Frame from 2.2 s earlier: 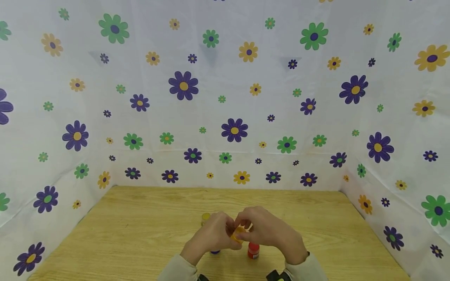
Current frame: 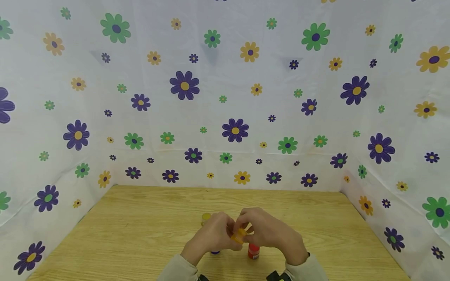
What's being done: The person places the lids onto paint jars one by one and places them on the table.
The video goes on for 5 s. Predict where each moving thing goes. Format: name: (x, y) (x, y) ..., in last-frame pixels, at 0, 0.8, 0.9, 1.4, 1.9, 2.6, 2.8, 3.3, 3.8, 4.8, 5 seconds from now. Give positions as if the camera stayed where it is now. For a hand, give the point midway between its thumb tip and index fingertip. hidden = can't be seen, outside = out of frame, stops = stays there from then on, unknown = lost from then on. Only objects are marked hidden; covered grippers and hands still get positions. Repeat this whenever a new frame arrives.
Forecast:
right hand: (230, 231) (230, 230) (230, 230) (227, 226) (230, 230) (229, 231) (230, 230) (228, 227) (229, 225) (226, 220) (226, 217)

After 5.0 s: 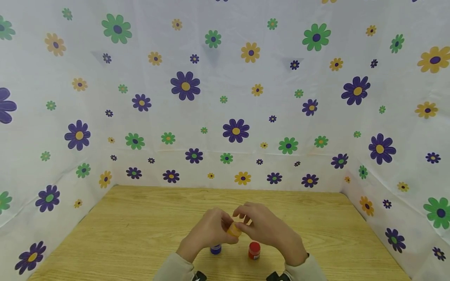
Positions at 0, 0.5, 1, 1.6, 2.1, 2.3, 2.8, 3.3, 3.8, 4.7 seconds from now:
right hand: (227, 218) (227, 227) (227, 227) (226, 226) (227, 229) stops

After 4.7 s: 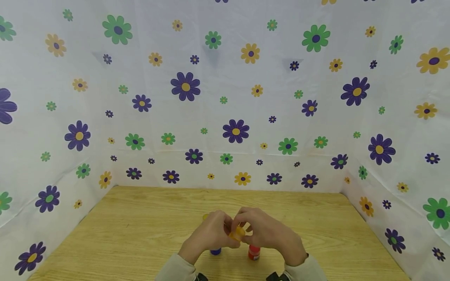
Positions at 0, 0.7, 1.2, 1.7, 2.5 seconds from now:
left hand: (231, 235) (232, 235) (233, 235) (233, 232) (232, 224)
right hand: (228, 231) (228, 228) (228, 228) (235, 220) (242, 219)

